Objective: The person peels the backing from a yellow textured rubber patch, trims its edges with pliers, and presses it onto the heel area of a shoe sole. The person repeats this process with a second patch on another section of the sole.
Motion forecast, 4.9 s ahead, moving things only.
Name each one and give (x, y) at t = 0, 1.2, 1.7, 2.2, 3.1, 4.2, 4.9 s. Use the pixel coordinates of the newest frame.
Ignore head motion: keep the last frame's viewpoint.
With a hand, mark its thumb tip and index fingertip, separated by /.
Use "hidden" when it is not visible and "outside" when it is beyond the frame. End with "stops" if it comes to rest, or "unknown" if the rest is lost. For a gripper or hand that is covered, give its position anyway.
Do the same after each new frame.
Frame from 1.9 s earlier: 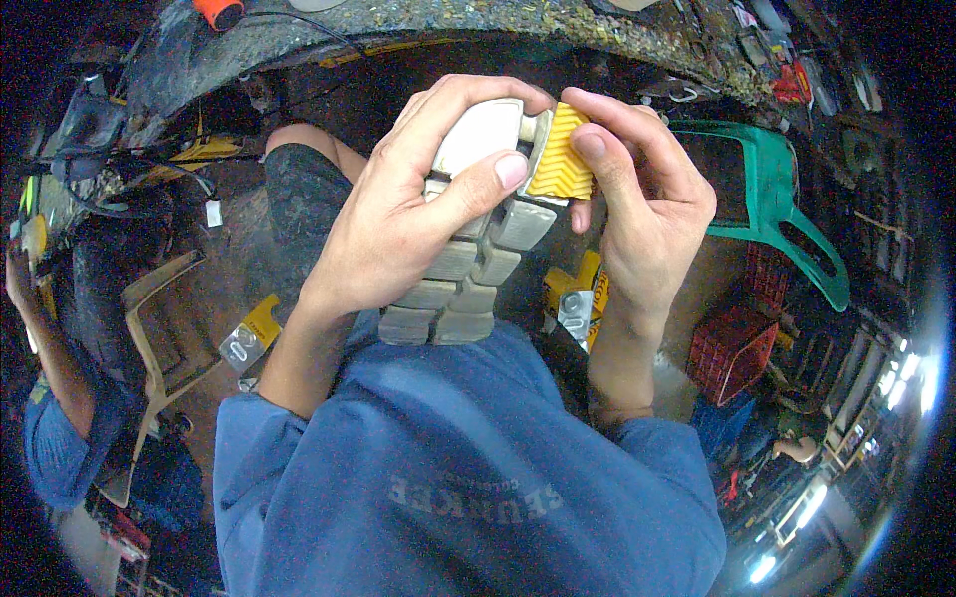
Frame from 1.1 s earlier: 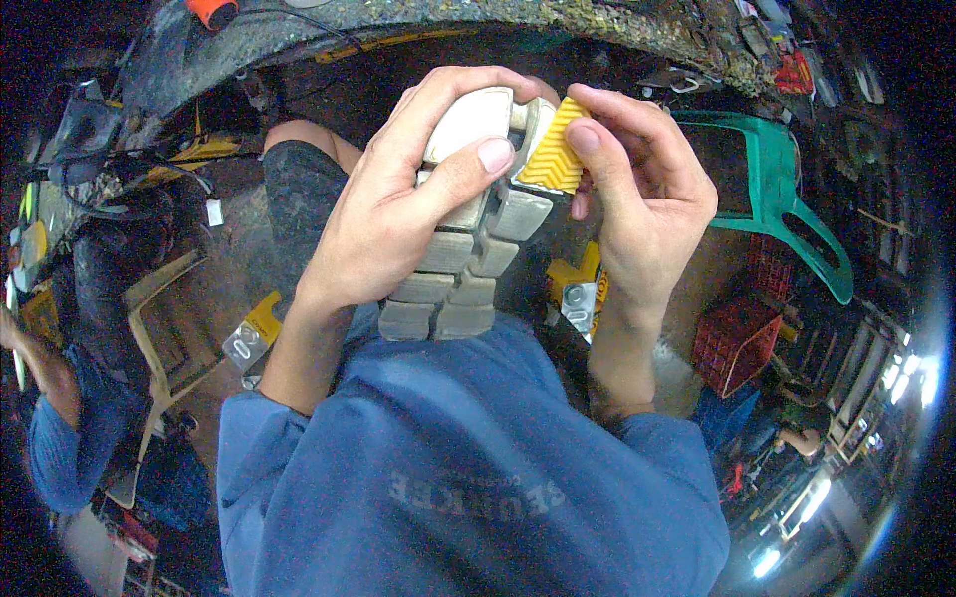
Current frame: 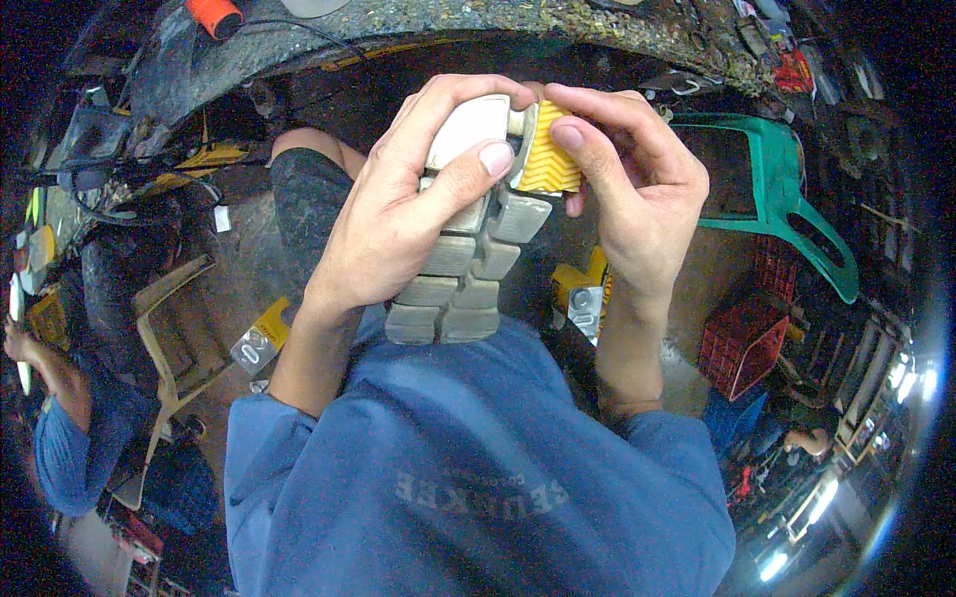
sneaker with white segmented sole: (465, 228) (459, 91) outside outside stops
yellow textured rubber patch: (548, 151) (618, 121) (667, 133) (604, 70) (530, 34) (526, 45) (539, 45)
large rusty metal shears: hidden hidden hidden hidden (731, 32) (591, 129) (599, 133)
left hand: (504, 152)/(515, 105) outside outside (616, 85)/(607, 80) (527, 36)/(527, 22) (519, 65)/(518, 30) (527, 66)/(530, 36)
right hand: (560, 123)/(555, 96) (639, 149)/(643, 148) (682, 167)/(684, 166) (632, 117)/(629, 103) (733, 67)/(722, 62) (527, 250)/(609, 163) (535, 255)/(601, 159)

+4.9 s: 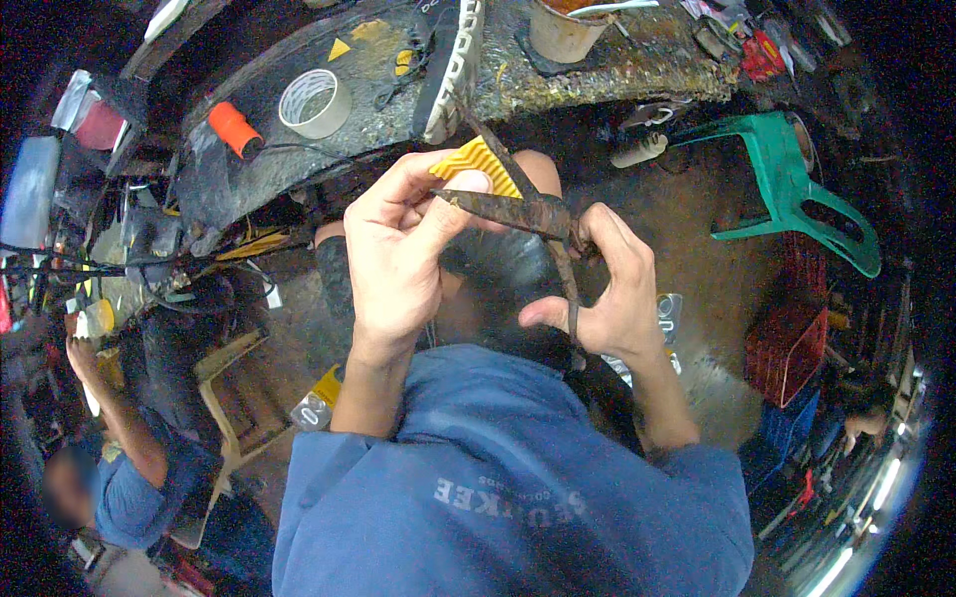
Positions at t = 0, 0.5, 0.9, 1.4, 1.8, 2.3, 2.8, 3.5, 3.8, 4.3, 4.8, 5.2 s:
yellow textured rubber patch: (478, 166) (482, 167) (519, 156) (549, 142) (558, 160) (561, 153) (553, 156) (551, 151) (544, 158) (547, 169) (545, 168) (548, 178)
large rusty metal shears: (544, 218) (548, 224) (570, 215) (584, 194) (587, 203) (587, 200) (577, 202) (579, 204) (575, 203) (571, 209) stops
left hand: (470, 188)/(472, 157) (475, 190)/(484, 166) (519, 158)/(521, 143) (547, 140)/(547, 132) (556, 162)/(557, 157) (560, 155)/(563, 145) (553, 158)/(546, 152) (551, 149)/(550, 146) (543, 135)/(543, 130) (546, 150)/(543, 146) (546, 144)/(546, 143) (553, 157)/(550, 158)
right hand: (515, 321)/(562, 230) (513, 325)/(567, 253) (524, 312)/(592, 272) (537, 295)/(604, 269) (540, 310)/(598, 268) (542, 311)/(595, 264) (539, 317)/(587, 262) (536, 303)/(598, 270) (534, 304)/(594, 270) (530, 312)/(591, 270) (530, 300)/(596, 273) (530, 312)/(586, 270)

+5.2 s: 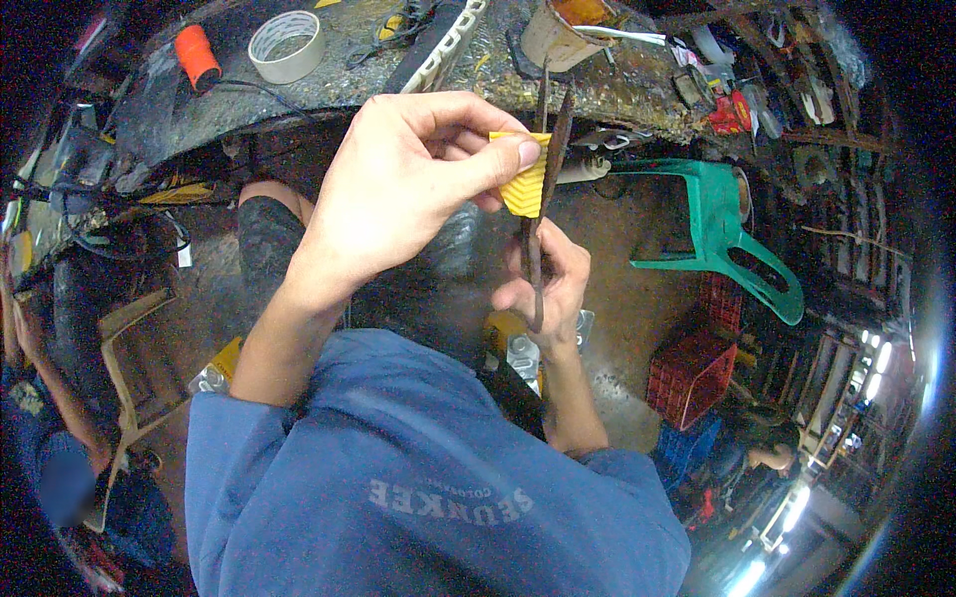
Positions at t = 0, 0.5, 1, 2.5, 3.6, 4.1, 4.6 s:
sneaker with white segmented sole: (438, 43) (438, 43) (438, 43) (394, 36) (438, 270) (437, 277) (438, 281)
yellow textured rubber patch: (523, 170) (522, 167) (513, 131) (602, 206) (511, 205) (508, 212) (508, 216)
large rusty metal shears: (538, 212) (540, 210) (665, 110) (681, 84) hidden hidden hidden
left hand: (537, 150)/(527, 151) (534, 143)/(530, 144) (494, 134)/(493, 109) outside (458, 214)/(483, 168) (464, 221)/(484, 174) (487, 248)/(486, 186)
right hand: (467, 304)/(526, 271) (470, 290)/(528, 270) (625, 123)/(649, 155) (622, 208)/(614, 190) (527, 194)/(531, 173) (520, 199)/(529, 178) (519, 207)/(529, 182)

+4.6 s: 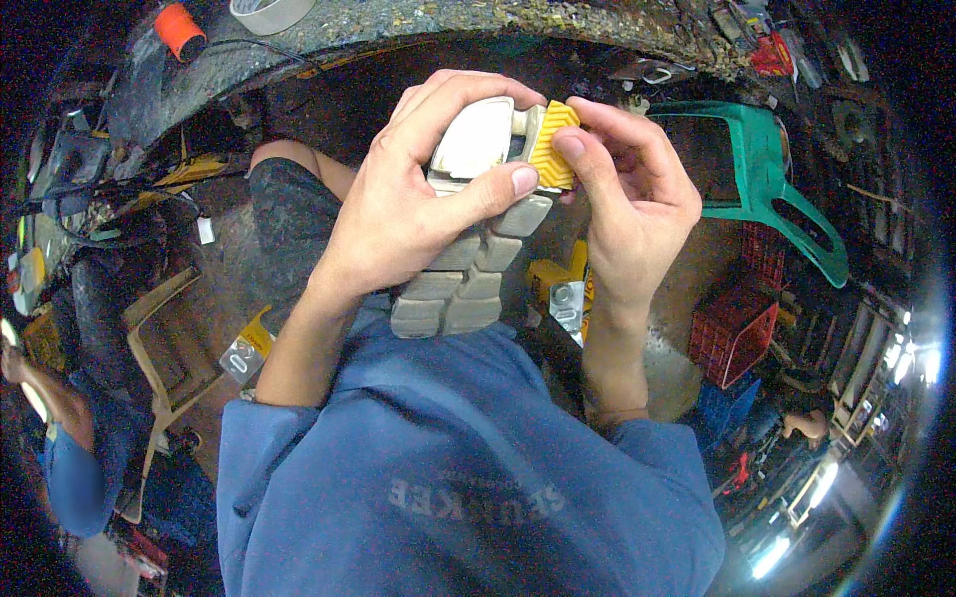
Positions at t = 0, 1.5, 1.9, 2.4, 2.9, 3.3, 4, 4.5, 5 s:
sneaker with white segmented sole: (472, 224) (468, 229) (471, 228) (447, 227) (430, 223) (423, 227) (436, 204) (434, 247) (434, 258)
yellow textured rubber patch: (553, 145) (530, 151) (517, 147) (485, 140) (461, 129) (450, 131) (412, 153) (375, 202) (378, 201)
left hand: (530, 182)/(524, 109) (521, 137)/(505, 119) (517, 127)/(498, 110) (476, 111)/(463, 104) (451, 107)/(436, 93) (437, 108)/(424, 95) (387, 144)/(371, 140) (359, 197)/(356, 188) (367, 196)/(368, 189)
right hand: (566, 133)/(575, 104) (524, 176)/(542, 117) (516, 178)/(543, 150) (477, 184)/(513, 172) (453, 182)/(491, 157) (444, 179)/(482, 158) (425, 229)/(460, 145) (410, 265)/(414, 186) (407, 206)/(407, 189)

